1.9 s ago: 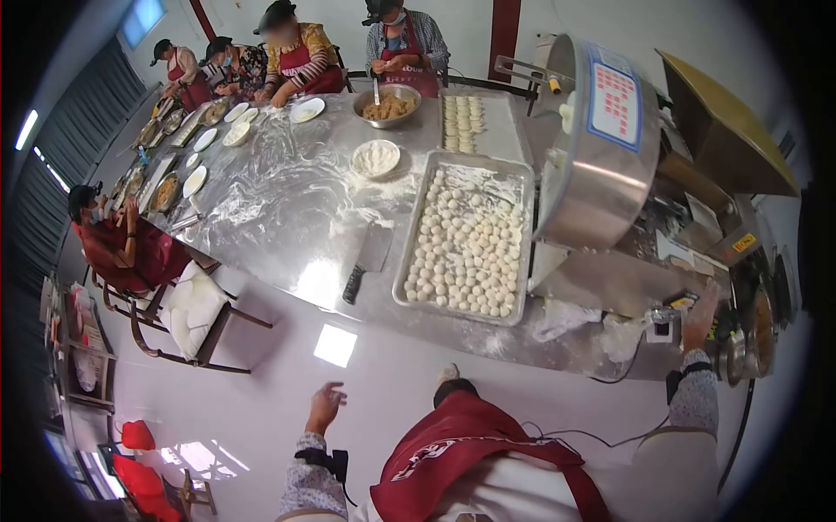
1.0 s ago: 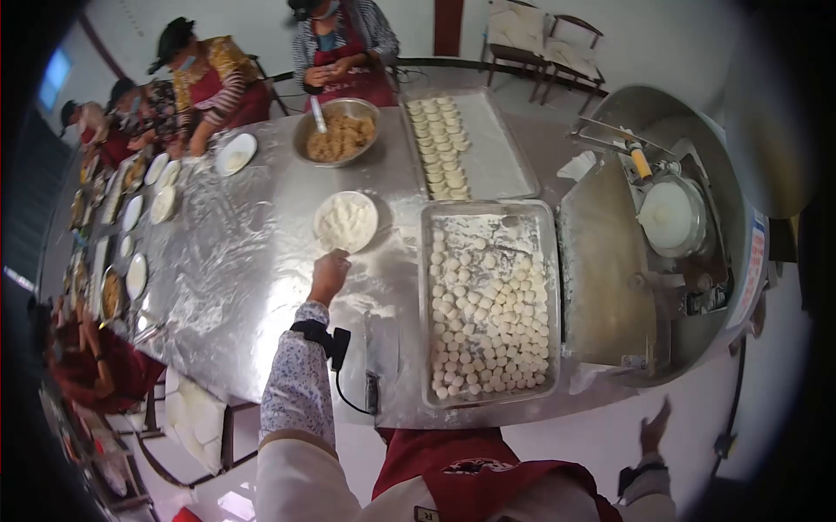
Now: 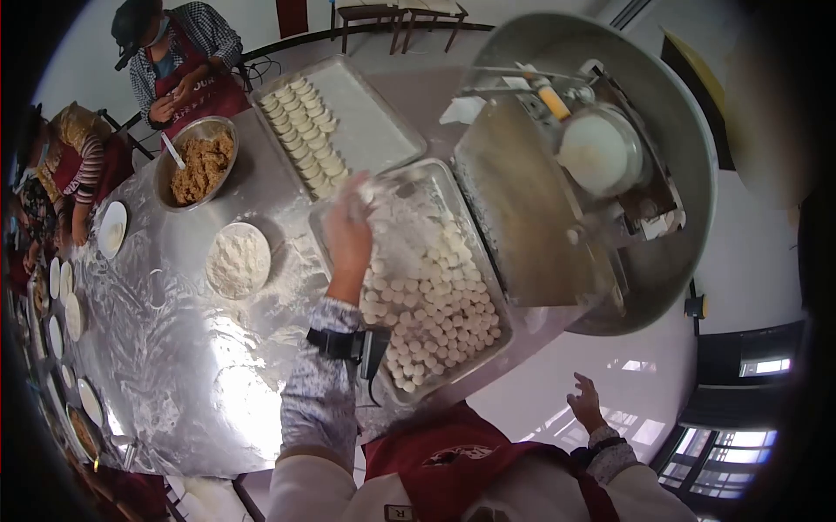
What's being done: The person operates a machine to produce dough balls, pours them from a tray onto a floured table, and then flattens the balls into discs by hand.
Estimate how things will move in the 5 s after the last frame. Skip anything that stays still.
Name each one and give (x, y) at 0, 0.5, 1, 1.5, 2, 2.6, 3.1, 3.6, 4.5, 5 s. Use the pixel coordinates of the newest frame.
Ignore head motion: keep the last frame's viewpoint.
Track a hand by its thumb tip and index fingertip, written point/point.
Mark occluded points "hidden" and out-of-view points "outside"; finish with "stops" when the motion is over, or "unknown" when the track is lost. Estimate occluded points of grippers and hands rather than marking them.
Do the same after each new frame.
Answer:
left hand: (364, 198)/(369, 178) (360, 358)/(357, 329) (378, 472)/(371, 465) (424, 512)/(419, 506) outside outside outside outside/(434, 521) outside outside
right hand: (569, 401)/(576, 378) (650, 291)/(665, 269) (657, 243)/(669, 222) (654, 244)/(672, 221) stops

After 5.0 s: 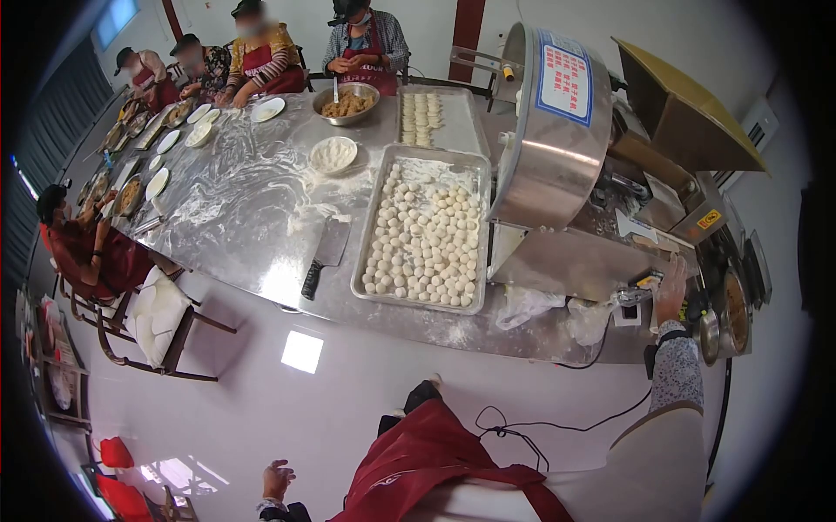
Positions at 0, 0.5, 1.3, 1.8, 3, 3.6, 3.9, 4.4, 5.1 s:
large metal tray: (423, 230) (423, 230) (423, 230) (423, 230) (428, 234) (410, 232) (342, 252) (261, 256) (227, 243)
left hand: (285, 472)/(286, 462) (287, 471)/(286, 462) (425, 279)/(435, 271) (427, 218)/(425, 213) (412, 178)/(418, 174) (377, 144)/(379, 144) (263, 199)/(258, 205) (173, 243)/(176, 249) (155, 232)/(154, 237)
right hand: (658, 283)/(674, 254) (657, 282)/(674, 253) (661, 286)/(676, 257) (661, 290)/(676, 260) (461, 303)/(470, 299) (438, 319)/(445, 322) (429, 282)/(429, 278) (346, 226)/(352, 225) (274, 211)/(279, 212)

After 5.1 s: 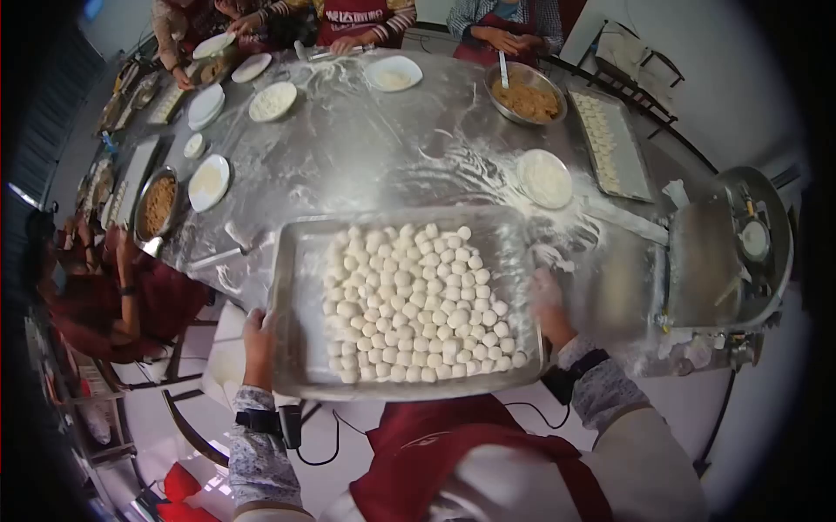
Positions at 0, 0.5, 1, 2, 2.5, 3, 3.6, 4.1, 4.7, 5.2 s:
large metal tray: (408, 304) (387, 290) (370, 259) (378, 266) (486, 262) (592, 253) (623, 263) stops
left hand: (274, 311)/(273, 317) (257, 282)/(257, 287) (266, 229)/(277, 229) (262, 221)/(273, 214) (337, 270)/(337, 247) (499, 214)/(510, 171) (302, 443)/(292, 429) (131, 437)/(123, 419) (65, 351)/(62, 329) (136, 291)/(141, 292)
right hand: (528, 282)/(530, 282) (505, 256)/(504, 248) (504, 225)/(505, 235) (528, 246)/(527, 246) (598, 297)/(600, 284) (625, 352)/(630, 344) (609, 346)/(613, 338) (528, 337)/(530, 327) (512, 381)/(512, 380) (428, 450)/(429, 450)

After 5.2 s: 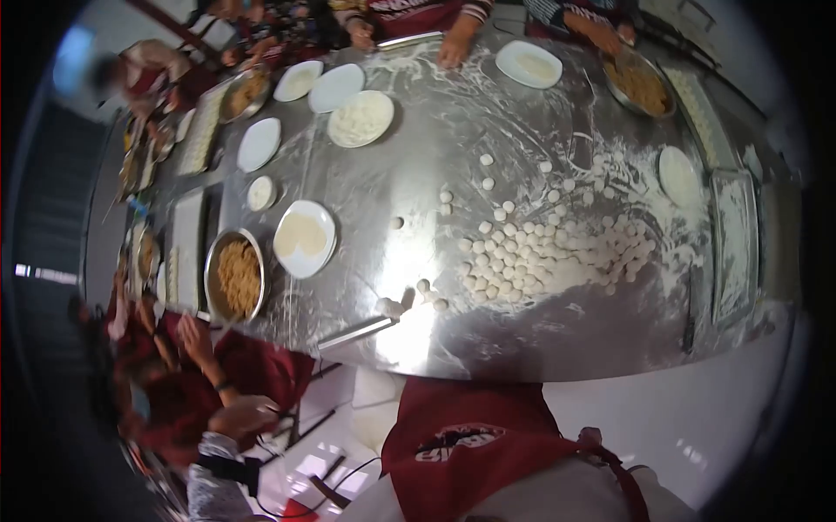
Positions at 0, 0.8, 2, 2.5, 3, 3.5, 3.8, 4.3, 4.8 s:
steel rolling pin: (357, 333) (376, 324) (329, 303) stops
left hand: (272, 420)/(279, 417) (374, 329)/(374, 305) (500, 263)/(504, 234) (370, 358)/(372, 351) (332, 436)/(334, 435) (317, 408)/(316, 405) (351, 391)/(352, 385) (436, 301)/(442, 286) (398, 333)/(397, 318)
right hand: (593, 453)/(593, 452) (479, 354)/(486, 339) (519, 225)/(530, 203) (508, 348)/(512, 336) (503, 463)/(503, 464) (489, 469)/(488, 471) (487, 441)/(488, 438) (433, 318)/(439, 290) (445, 333)/(442, 317)

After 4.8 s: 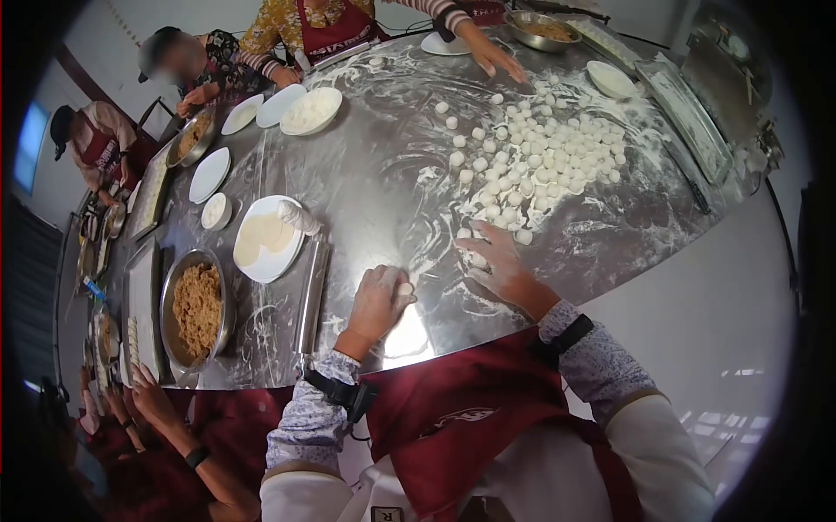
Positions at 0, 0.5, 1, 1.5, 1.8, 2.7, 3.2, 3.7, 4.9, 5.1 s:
dough ball: (405, 288) (374, 285) (336, 281) stops
dough ball: hidden (458, 272) (417, 289) (376, 305) (353, 314) stops
dough ball: hidden hidden hidden (440, 274) (420, 275) (358, 280) stops
dough ball: hidden hidden hidden hidden hidden hidden (424, 257) hidden (346, 267) (346, 267)
left hand: (412, 297)/(405, 277) (435, 255)/(429, 221) (462, 251)/(449, 211) (404, 251)/(395, 217) (474, 245)/(471, 210) (493, 248)/(493, 212) (422, 244)/(416, 210) (404, 268)/(413, 248) (459, 237)/(457, 204) (453, 238)/(452, 206)
right hand: (472, 270)/(461, 246) (464, 282)/(460, 268) (471, 264)/(470, 246) (441, 280)/(446, 267) (481, 259)/(488, 246) (504, 233)/(509, 212) (461, 281)/(460, 263) (491, 263)/(486, 247) (471, 298)/(469, 274) (452, 296)/(453, 278)

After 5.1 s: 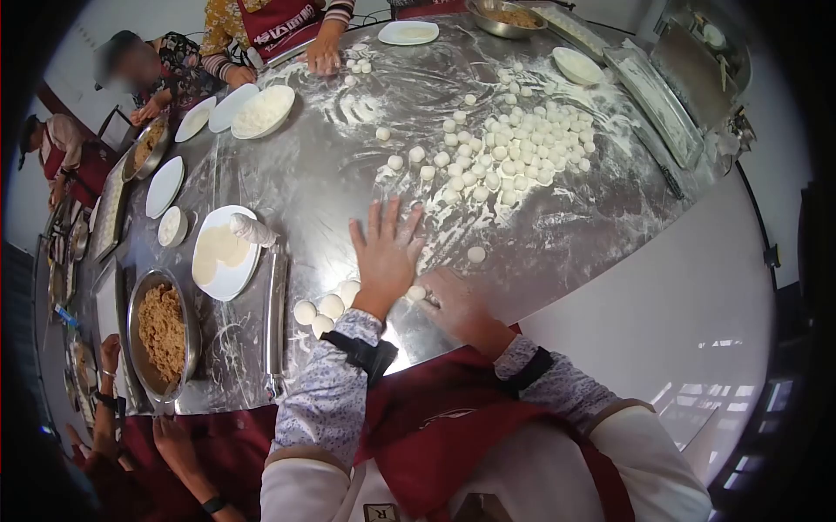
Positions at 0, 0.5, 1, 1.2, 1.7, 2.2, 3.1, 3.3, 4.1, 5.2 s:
dough ball: (415, 294) (375, 295) (335, 295) stops
dough ball: (475, 254) (470, 259) hidden hidden hidden (347, 316) stops
dough ball: hidden hidden hidden hidden hidden hidden (464, 245) (436, 281) (364, 283) hidden
left hand: (417, 241)/(414, 207) (448, 259)/(447, 222) (460, 261)/(456, 223) (448, 264)/(442, 226) (426, 239)/(417, 198) (421, 260)/(418, 225) (421, 260)/(419, 225) (419, 251)/(412, 213) (364, 303)/(332, 271) (138, 349)/(160, 318)
right hand: (420, 303)/(420, 285) (468, 269)/(467, 251) (471, 230)/(471, 211) (449, 204)/(444, 188) (442, 260)/(437, 248) (451, 250)/(451, 242) (463, 253)/(469, 238) (440, 287)/(446, 273) (385, 303)/(369, 283) (498, 292)/(493, 286)

